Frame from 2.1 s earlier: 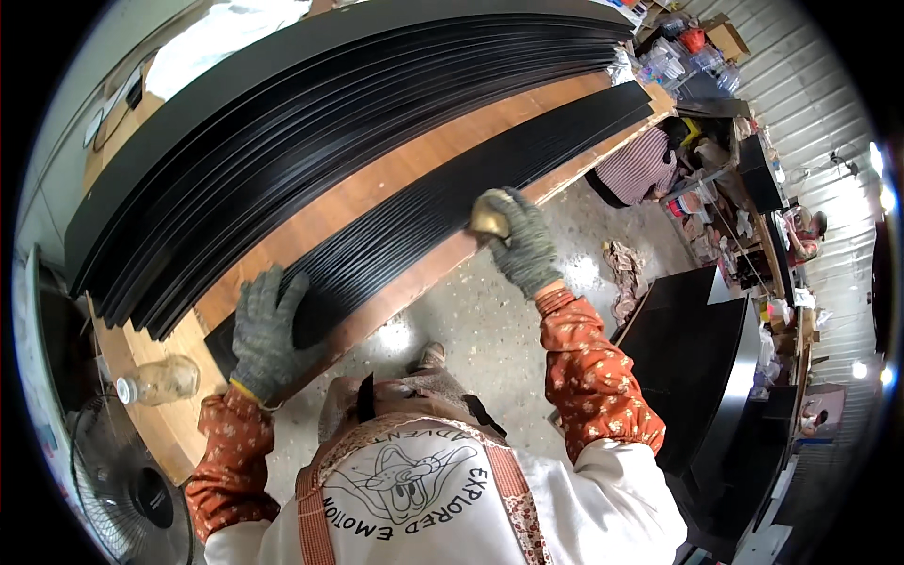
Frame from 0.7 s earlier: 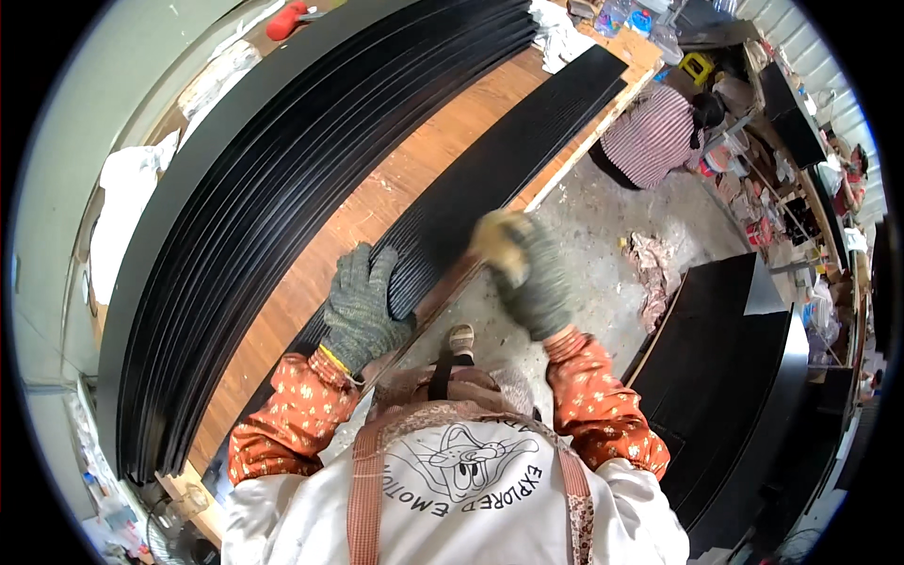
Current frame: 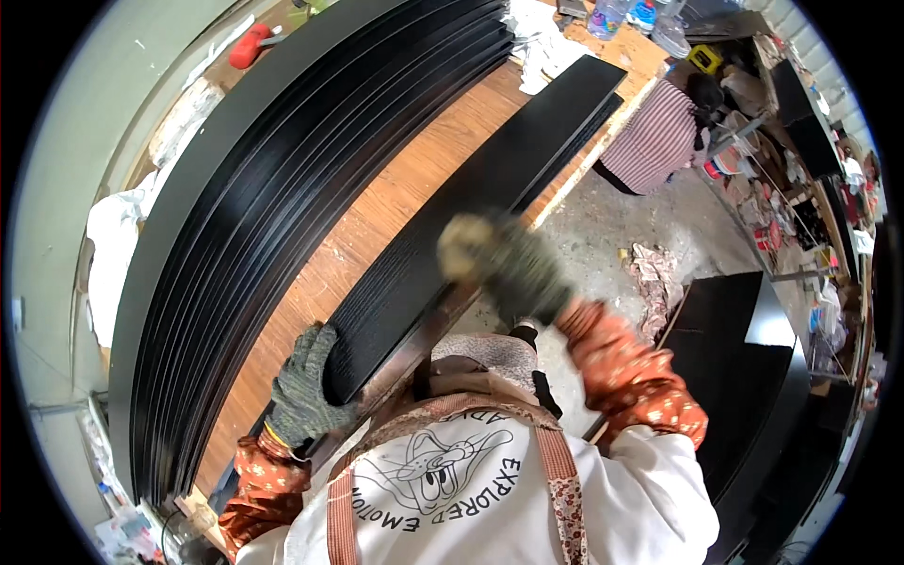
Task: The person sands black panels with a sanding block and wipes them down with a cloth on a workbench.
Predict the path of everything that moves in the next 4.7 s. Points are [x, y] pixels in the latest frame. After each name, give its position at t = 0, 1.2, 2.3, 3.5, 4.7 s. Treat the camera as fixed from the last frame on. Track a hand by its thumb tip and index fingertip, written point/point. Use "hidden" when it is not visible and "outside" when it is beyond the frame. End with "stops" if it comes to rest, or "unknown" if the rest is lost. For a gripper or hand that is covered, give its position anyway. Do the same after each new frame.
yellowish sanding block: [463, 247] [605, 43] [603, 56] hidden [606, 46]
long black wood-grain panel: [403, 275] [522, 113] [548, 135] [549, 127] [543, 147]
left hand: [353, 398]/[326, 329] [336, 425]/[303, 356] [403, 302]/[367, 230] [493, 201]/[481, 139] [433, 278]/[407, 210]
right hand: [479, 254]/[463, 241] [600, 56]/[601, 30] [592, 73]/[591, 49] [560, 57]/[555, 30] [532, 105]/[529, 82]

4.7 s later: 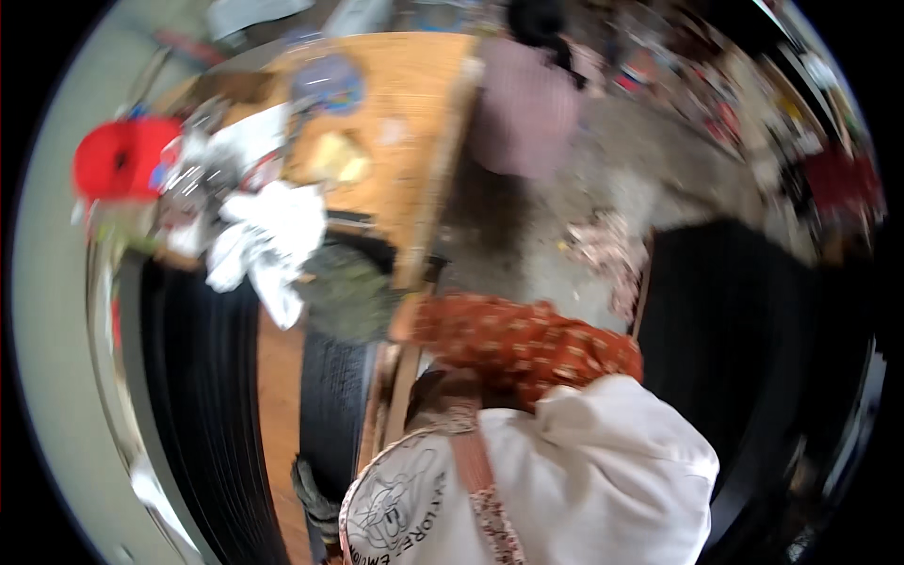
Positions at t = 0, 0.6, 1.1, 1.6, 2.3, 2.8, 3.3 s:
white wiping cloth: [268, 243] [277, 234] [329, 407] [337, 414] [344, 311] stops
long black wood-grain panel: [333, 410] [320, 445] [315, 475] stops
long black wood-grain panel: [136, 353] [136, 353] [136, 353] [136, 353] [163, 432] [159, 427] [161, 415]
left hand: [347, 476]/[296, 458] [369, 463]/[309, 455] [371, 463]/[311, 454] [373, 464]/[313, 453] [207, 460]/[142, 421] [204, 464]/[144, 412] [203, 460]/[148, 419]
right hand: [315, 316]/[295, 287] [280, 229]/[263, 205] [352, 422]/[309, 408] [362, 435]/[319, 412] [372, 332]/[334, 298] [369, 326]/[334, 293] [366, 324]/[340, 292]

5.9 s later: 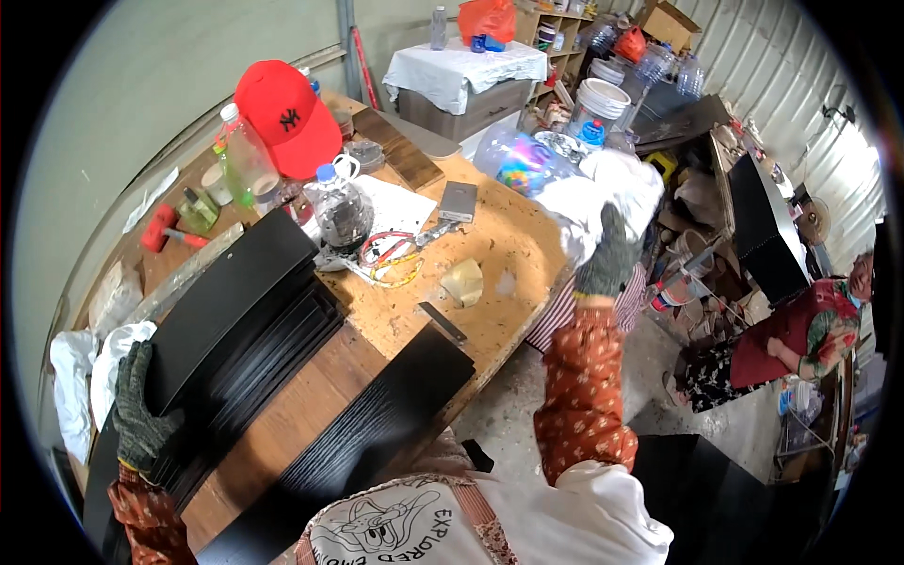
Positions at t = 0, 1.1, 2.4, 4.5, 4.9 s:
white wiping cloth: [600, 198] [173, 353] [147, 351] [111, 417] [264, 215]
long black wood-grain panel: [184, 346] [177, 400] [170, 392] [152, 429] [150, 382]
plastic water bottle with colorful label: [523, 162] [494, 237] stops
left hand: [170, 420]/[144, 351] [160, 381]/[164, 344] [155, 369]/[146, 330] [118, 443]/[98, 436] [129, 447]/[100, 426]
right hand: [599, 215]/[600, 204] [197, 356]/[155, 341] [148, 369]/[113, 325] [121, 413]/[93, 397] [290, 218]/[246, 180]

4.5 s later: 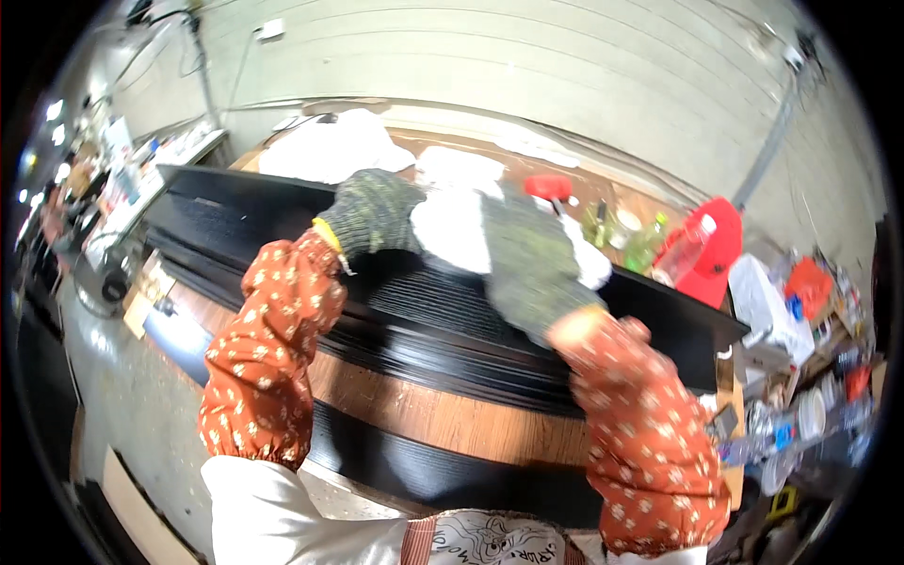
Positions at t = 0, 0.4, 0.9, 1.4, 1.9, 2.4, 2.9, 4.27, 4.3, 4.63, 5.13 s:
white wiping cloth: [487, 233] [698, 303] [707, 307] [587, 262] [386, 201] [672, 306] hidden [661, 458] [661, 457] [622, 458] [593, 466]
long black wood-grain panel: [417, 261] [454, 245] [438, 220] [350, 202] [322, 189] [354, 204] [328, 247] [542, 301] stops
left hand: [421, 235]/[402, 203] [438, 255]/[419, 205] [437, 242]/[424, 211] [348, 217]/[337, 193] [362, 226]/[349, 206] [346, 218]/[331, 187] [319, 281]/[326, 235] [356, 451]/[382, 410] stops
right hand: [504, 247]/[494, 202] [706, 323]/[712, 278] [704, 297]/[712, 257] [529, 237]/[528, 192] [385, 178]/[394, 149] [446, 215]/[447, 201] [328, 223]/[337, 219] [668, 458]/[679, 456] [661, 457]/[672, 455] [620, 453]/[630, 443] [591, 467]/[604, 456]

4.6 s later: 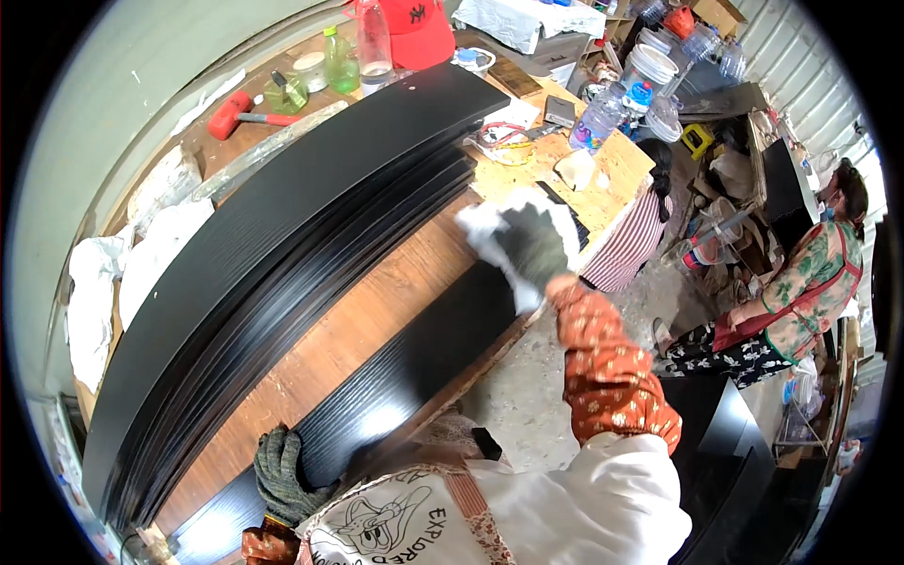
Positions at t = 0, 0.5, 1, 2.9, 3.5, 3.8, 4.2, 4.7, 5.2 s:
white wiping cloth: [511, 240] [491, 274] [540, 212] [176, 514] [209, 519] [184, 547] [190, 543] [224, 510] [244, 467]
left hand: [330, 479]/[295, 438] [329, 479]/[292, 438] [337, 482]/[292, 442] [174, 519]/[171, 519] [227, 530]/[199, 524] [199, 546]/[190, 549] [205, 552]/[195, 553] [248, 520]/[226, 511] [250, 480]/[233, 475]
right hand: [502, 239]/[503, 222] [489, 278]/[490, 257] [552, 203]/[560, 194] [329, 447]/[310, 410] [338, 434]/[320, 396] [327, 435]/[307, 400] [343, 419]/[330, 383] [312, 448]/[290, 411] [296, 495]/[252, 482]

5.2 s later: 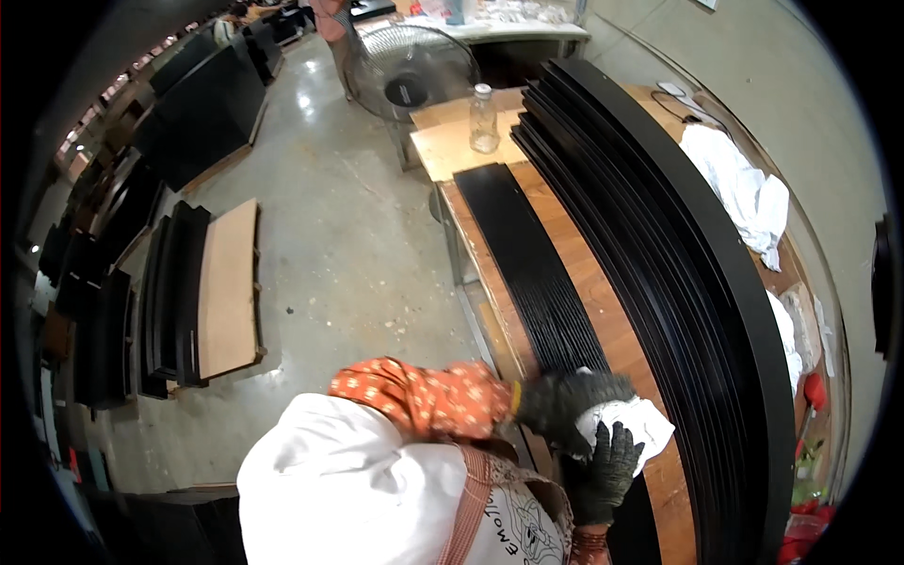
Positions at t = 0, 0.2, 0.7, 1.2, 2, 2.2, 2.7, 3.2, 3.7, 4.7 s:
white wiping cloth: [621, 425] [605, 429] [554, 321] [504, 213] [517, 214] [528, 236] [510, 219] [511, 222] [508, 205] [529, 560]
left hand: [601, 418]/[612, 400] [525, 318]/[534, 293] [457, 275]/[472, 261] [401, 232]/[410, 218] [415, 236]/[425, 224] [414, 235]/[422, 223] [420, 225]/[428, 215] [422, 222]/[430, 212] [425, 215]/[433, 206] [586, 416]/[634, 402]
right hand: [567, 456]/[604, 427] [565, 454]/[619, 426] [505, 320]/[537, 286] [461, 220]/[477, 196] [488, 187]/[514, 181] [498, 212]/[521, 200] [447, 239]/[467, 206] [477, 235]/[480, 201] [449, 207]/[465, 176] outside

